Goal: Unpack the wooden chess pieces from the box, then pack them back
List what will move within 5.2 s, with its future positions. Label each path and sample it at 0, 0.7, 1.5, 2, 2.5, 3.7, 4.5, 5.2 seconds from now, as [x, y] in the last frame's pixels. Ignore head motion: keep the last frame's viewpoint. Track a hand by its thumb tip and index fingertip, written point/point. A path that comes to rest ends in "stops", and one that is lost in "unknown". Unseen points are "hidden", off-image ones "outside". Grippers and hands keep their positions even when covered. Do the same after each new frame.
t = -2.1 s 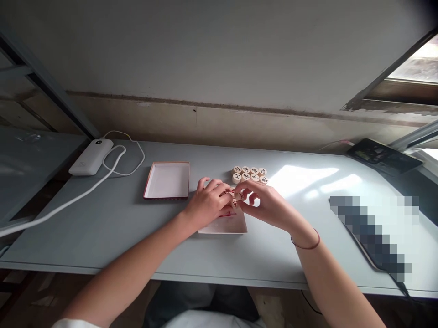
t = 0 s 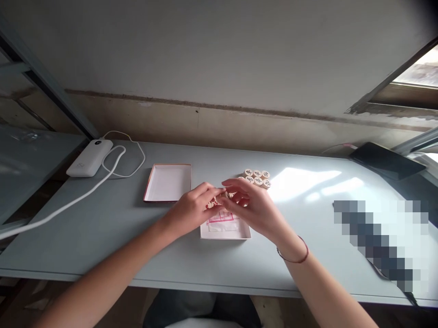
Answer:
round wooden chess piece: [227, 194] [227, 198] [210, 217] [208, 214] [208, 214] hidden hidden hidden
round wooden chess piece: [248, 172] [248, 172] [248, 172] [248, 172] [248, 170] [232, 193] [217, 217] [218, 215]
left hand: [222, 204]/[227, 193] [208, 221]/[210, 225] [201, 196]/[206, 197] [203, 198]/[207, 198] [204, 199]/[208, 200] [224, 223]/[222, 223] [216, 226]/[213, 216] [216, 224]/[219, 209]
right hand: [220, 201]/[221, 189] [228, 202]/[225, 198] [214, 220]/[207, 219] [220, 202]/[218, 197] [245, 173]/[245, 170] [230, 198]/[229, 194] [219, 219]/[218, 222] [225, 212]/[224, 213]

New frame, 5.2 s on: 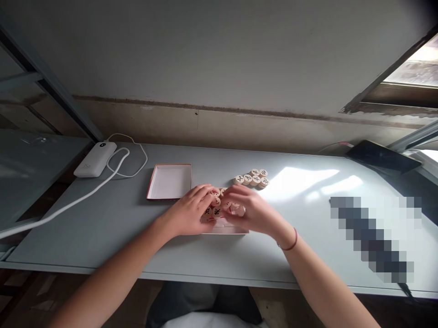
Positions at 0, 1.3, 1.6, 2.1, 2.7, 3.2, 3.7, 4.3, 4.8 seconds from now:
round wooden chess piece: [255, 172] [234, 192] [247, 188] [232, 215] [229, 213] stops
round wooden chess piece: [264, 173] [264, 173] [264, 173] [264, 173] [264, 173] [264, 173] [264, 173] [265, 171] [244, 189]
left hand: [215, 221]/[218, 206] [228, 201]/[237, 188] [227, 214]/[231, 218] [226, 214]/[229, 197] [226, 215]/[230, 191] [230, 221]/[233, 192] [229, 218]/[234, 192] [235, 211]/[236, 187] [242, 198]/[245, 189]
right hand: [224, 208]/[223, 209] [232, 193]/[232, 191] [247, 180]/[246, 183] [237, 210]/[228, 205] [231, 214]/[232, 217] [259, 171]/[258, 167] [260, 172]/[260, 170] [261, 168]/[263, 168] [243, 192]/[238, 187]

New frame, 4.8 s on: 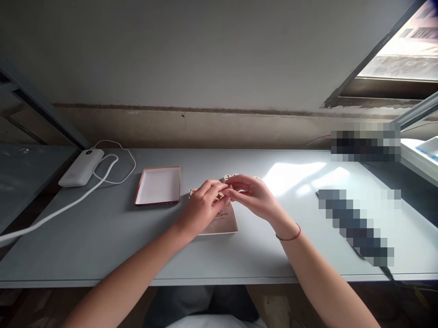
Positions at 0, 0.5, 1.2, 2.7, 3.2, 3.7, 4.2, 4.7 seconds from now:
round wooden chess piece: [227, 189] [238, 185] [228, 214] [226, 211] [226, 211] [226, 211] [226, 211] hidden
round wooden chess piece: [228, 178] [228, 178] [228, 178] [219, 192] [220, 193] [212, 211] [197, 226] [195, 227]
left hand: [228, 197]/[230, 189] [231, 216]/[231, 215] [218, 221]/[219, 194] [217, 202]/[222, 192] [199, 228]/[201, 227] [195, 222]/[199, 230] [189, 204]/[200, 210] [192, 205]/[201, 210]
right hand: [226, 192]/[223, 187] [235, 185]/[234, 183] [226, 219]/[226, 218] [213, 198]/[215, 192] [216, 199]/[216, 192] [206, 219]/[207, 210] [197, 234]/[206, 235] [203, 228]/[204, 227]

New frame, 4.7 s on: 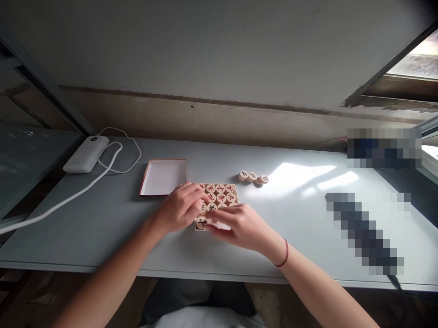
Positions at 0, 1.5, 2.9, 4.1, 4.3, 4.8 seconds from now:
round wooden chess piece: [244, 174] [226, 193] [212, 222] hidden hidden hidden
round wooden chess piece: [253, 176] [253, 176] [253, 176] [229, 193] [238, 185] [238, 189]
left hand: [199, 199]/[208, 205] [211, 210]/[223, 199] [210, 232]/[215, 208] [223, 200]/[227, 189] [222, 207]/[229, 200] [226, 228]/[231, 218]
right hand: [210, 223]/[210, 222] [223, 199]/[222, 192] [213, 227]/[207, 224] [224, 199]/[225, 193] [233, 190]/[235, 183] [235, 193]/[235, 188]

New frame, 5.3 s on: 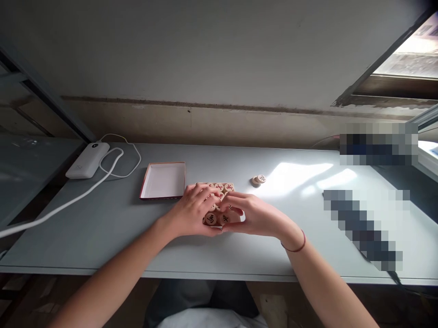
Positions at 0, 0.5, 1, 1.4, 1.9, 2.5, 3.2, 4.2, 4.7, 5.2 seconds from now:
printed chess box lid: [164, 180] [164, 180] [164, 180] [164, 180] [164, 180] [164, 180] [164, 180] [216, 169] [216, 190] [216, 201]
round wooden chess piece: [260, 179] [260, 179] [257, 181] [238, 190] [240, 187] [239, 208] [232, 214] [232, 214] [232, 214] hidden
left hand: [221, 231]/[221, 206] [227, 232]/[228, 217] [228, 209]/[231, 198] [233, 197]/[238, 185] [239, 223]/[235, 221] [222, 233]/[227, 201] [222, 205]/[218, 176] [198, 167]/[200, 173] [193, 184]/[195, 185] [197, 198]/[192, 205]
right hand: [224, 226]/[222, 216] [247, 180]/[249, 168] [254, 182]/[246, 180] [235, 196]/[232, 192] [236, 191]/[236, 187] [242, 216]/[235, 205] [233, 203]/[233, 208] [238, 178]/[235, 166] [230, 189]/[223, 180] [232, 213]/[222, 191]

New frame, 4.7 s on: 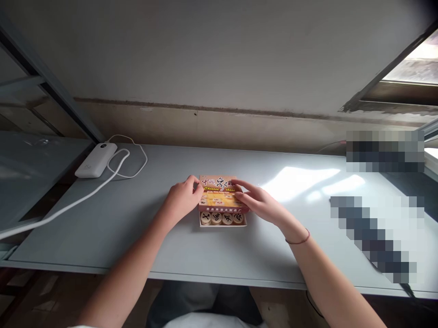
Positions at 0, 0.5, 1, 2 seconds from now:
printed chess box lid: [222, 192] [221, 204] [219, 194] [220, 188]
chess box base: [223, 213] [222, 210] [219, 201] [219, 195]
left hand: [199, 186]/[201, 187] [202, 200]/[198, 206] [198, 190]/[196, 197] [191, 168]/[189, 175]
right hand: [236, 192]/[229, 182] [237, 216]/[228, 194] [235, 206]/[230, 185] [242, 177]/[245, 185]

